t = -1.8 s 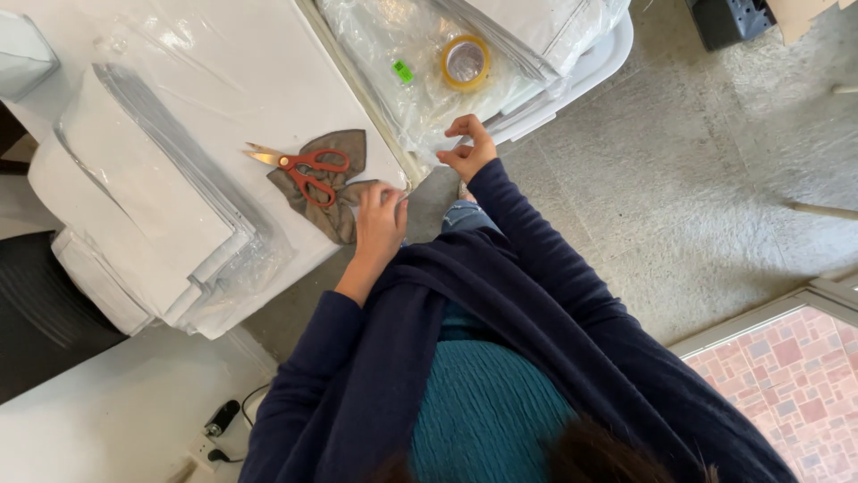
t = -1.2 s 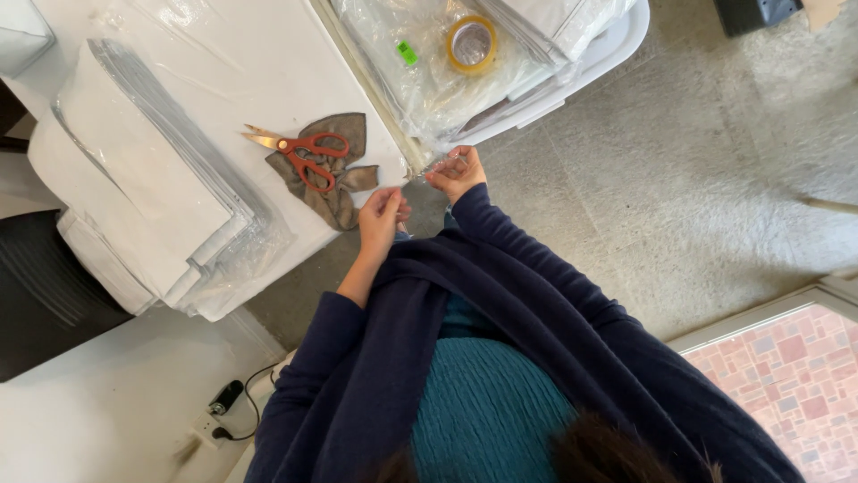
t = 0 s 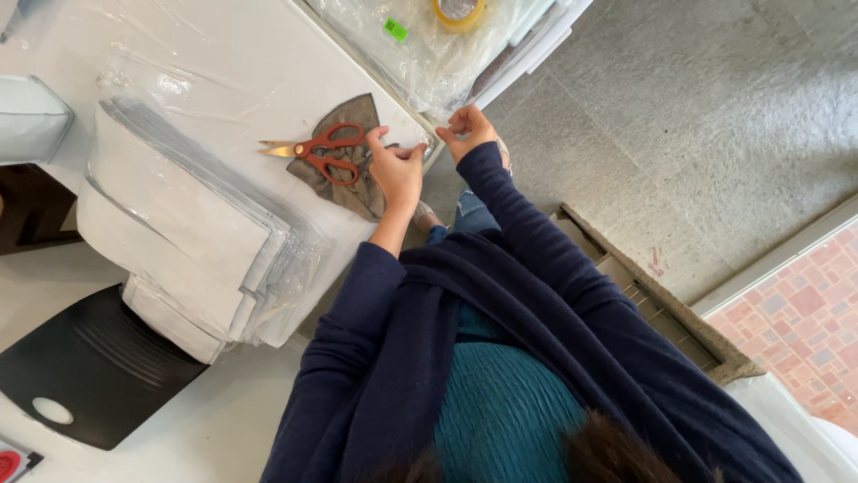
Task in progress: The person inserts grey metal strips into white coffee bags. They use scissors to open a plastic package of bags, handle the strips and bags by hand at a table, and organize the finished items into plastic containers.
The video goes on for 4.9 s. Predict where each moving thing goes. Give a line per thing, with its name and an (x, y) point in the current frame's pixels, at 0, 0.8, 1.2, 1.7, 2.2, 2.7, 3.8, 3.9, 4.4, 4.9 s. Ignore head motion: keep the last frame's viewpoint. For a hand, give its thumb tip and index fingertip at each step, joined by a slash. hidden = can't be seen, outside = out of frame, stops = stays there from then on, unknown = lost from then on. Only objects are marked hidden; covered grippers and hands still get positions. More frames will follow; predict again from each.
stack of white coffee bags in clear plastic: (188, 208) (188, 208) (188, 208) (188, 208) (217, 226) (200, 237) (196, 238) (197, 232) (188, 218) (257, 266)
strip of clear tape: hidden hidden hidden hidden hidden (250, 331) (235, 347) (233, 339) (207, 285) (110, 315)
left hand: (426, 147)/(391, 131) (426, 152)/(400, 139) (442, 181)/(427, 154) (327, 290)/(332, 285) (251, 331)/(260, 321) (241, 345)/(242, 350) (261, 328)/(256, 338) (267, 329)/(263, 340) (276, 334)/(274, 343) (253, 360)/(254, 351)
right hand: (437, 130)/(452, 123) (465, 111)/(462, 108) (453, 125)/(441, 124) (353, 160)/(370, 176) (258, 364)/(259, 353) (250, 325)/(240, 330) (224, 354)/(227, 342) (225, 344)/(225, 337) (177, 278)/(186, 277) (70, 301)/(81, 305)

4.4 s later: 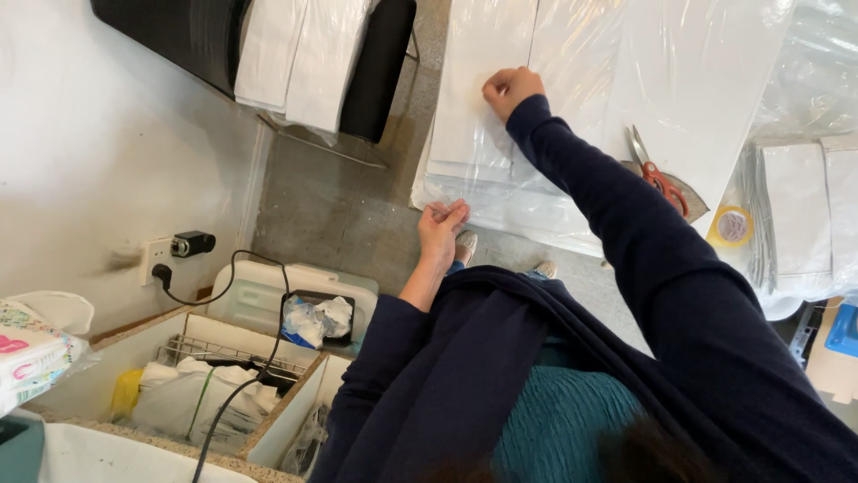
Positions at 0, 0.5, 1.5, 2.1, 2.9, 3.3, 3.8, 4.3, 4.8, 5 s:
stack of white coffee bags in clear plastic: (568, 87) (594, 178) stops
strip of clear tape: (483, 118) (544, 65) (727, 239) (657, 202) (669, 282) (650, 273) (649, 280) (662, 297) (638, 305) (627, 298)
left hand: (463, 209)/(446, 210) (499, 218)/(502, 213) (705, 238)/(706, 239) (645, 218)/(645, 213) (665, 304)/(665, 286) (643, 286)/(632, 273) (641, 281)/(632, 280) (653, 301)/(649, 298) (629, 307)/(634, 305) (615, 298)/(622, 300)
right hand: (489, 87)/(485, 94) (568, 25)/(564, 37) (786, 269)/(787, 245) (627, 176)/(637, 165) (679, 280)/(686, 276) (661, 271)/(673, 271) (656, 279)/(669, 279) (679, 297)/(689, 289) (641, 312)/(640, 301) (631, 309)/(632, 299)

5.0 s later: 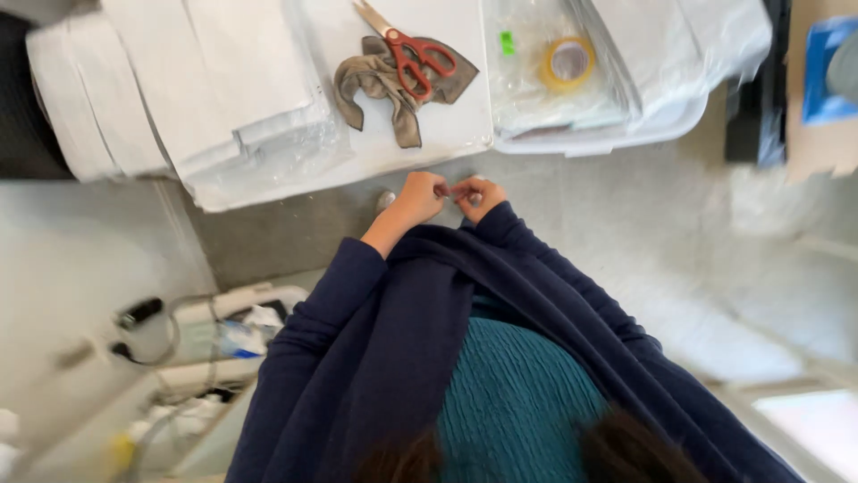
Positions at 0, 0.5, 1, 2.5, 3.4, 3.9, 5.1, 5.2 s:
brown cloth rag: (398, 86) (398, 86) (398, 86) (398, 86) (398, 86) (398, 86) (387, 74) (384, 68)
strip of clear tape: (449, 192) (432, 183) (443, 159) (440, 150) (441, 145) (439, 155) hidden hidden
left hand: (440, 197)/(449, 195) (427, 181)/(446, 161) (440, 163)/(463, 142) (433, 161)/(431, 142) (432, 155)/(429, 136) (414, 179)/(417, 174) (268, 208)/(276, 205) (289, 210)/(300, 202)
right hand: (457, 201)/(451, 190) (429, 184)/(438, 184) (433, 155)/(442, 157) (423, 148)/(441, 152) (419, 159)/(446, 166) (446, 150)/(466, 161) (378, 88)/(362, 62) (379, 82)/(371, 71)

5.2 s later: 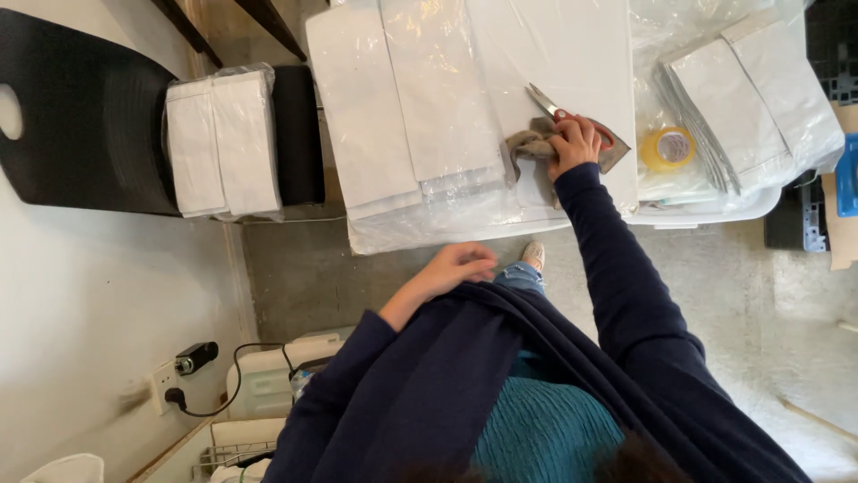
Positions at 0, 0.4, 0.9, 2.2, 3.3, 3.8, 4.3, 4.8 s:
brown cloth rag: (556, 148) (577, 168) (577, 186) (576, 179) stops
red-handled scissors: (563, 117) (563, 117) (565, 138) stops
stack of white coffee bags in clear plastic: (440, 91) (440, 91) (440, 91) (445, 85) (456, 90) (472, 151) (476, 132) (459, 146)
left hand: (493, 264)/(494, 258) (550, 194)/(567, 164) (555, 226)/(555, 195) (409, 225)/(345, 188) (407, 197)/(376, 146) (413, 198)/(386, 165) (478, 163)/(474, 153) (475, 162)/(469, 163)
right hand: (553, 159)/(553, 149) (584, 192)/(573, 164) (589, 156)/(591, 148) (460, 125)/(496, 114) (474, 171)/(501, 140) (502, 237)/(520, 213) (490, 255)/(507, 218) (501, 218)/(510, 181)

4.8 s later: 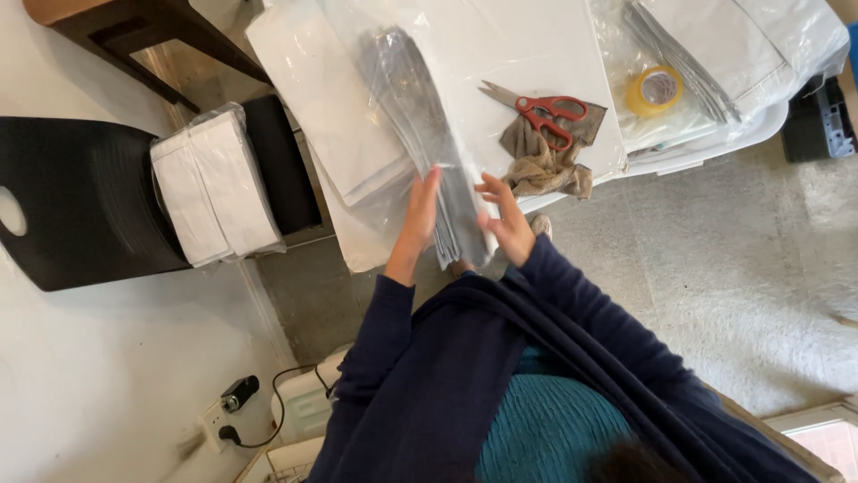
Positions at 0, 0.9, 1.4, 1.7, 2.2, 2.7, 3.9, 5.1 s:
stack of white coffee bags in clear plastic: (424, 148) (443, 146) (445, 146) (445, 146) (451, 147) stops
left hand: (439, 163)/(438, 162) (492, 180)/(425, 148) stops
right hand: (476, 215)/(482, 172) (495, 211)/(493, 192) (498, 215)/(504, 205) (493, 210)/(501, 196) (525, 185)/(513, 169) (497, 214)/(499, 176) (495, 215)/(499, 188) (496, 210)/(499, 186)

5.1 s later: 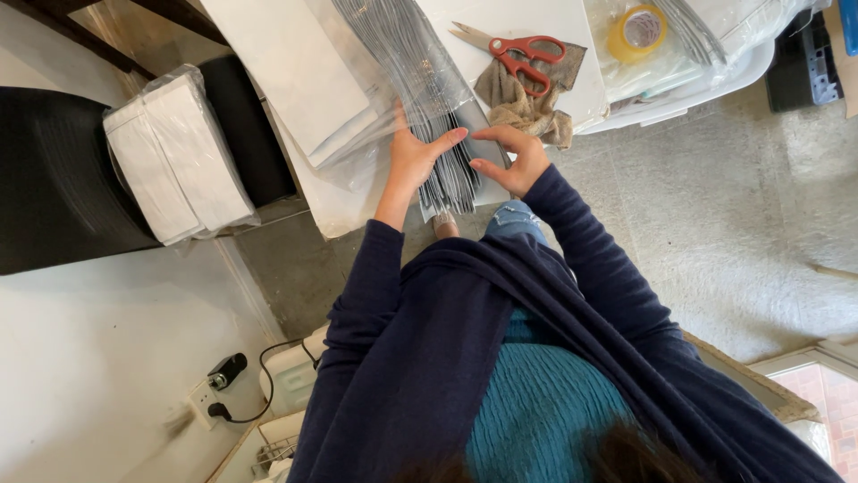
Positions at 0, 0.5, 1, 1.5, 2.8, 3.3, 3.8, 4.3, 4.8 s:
right hand: (471, 162)/(473, 135) (498, 144)/(470, 131) (466, 162)/(482, 135) (469, 164)/(480, 138) (479, 164)/(500, 124) (482, 164)/(498, 120) (501, 168)/(502, 124) (488, 203)/(488, 144) (501, 167)/(487, 138)

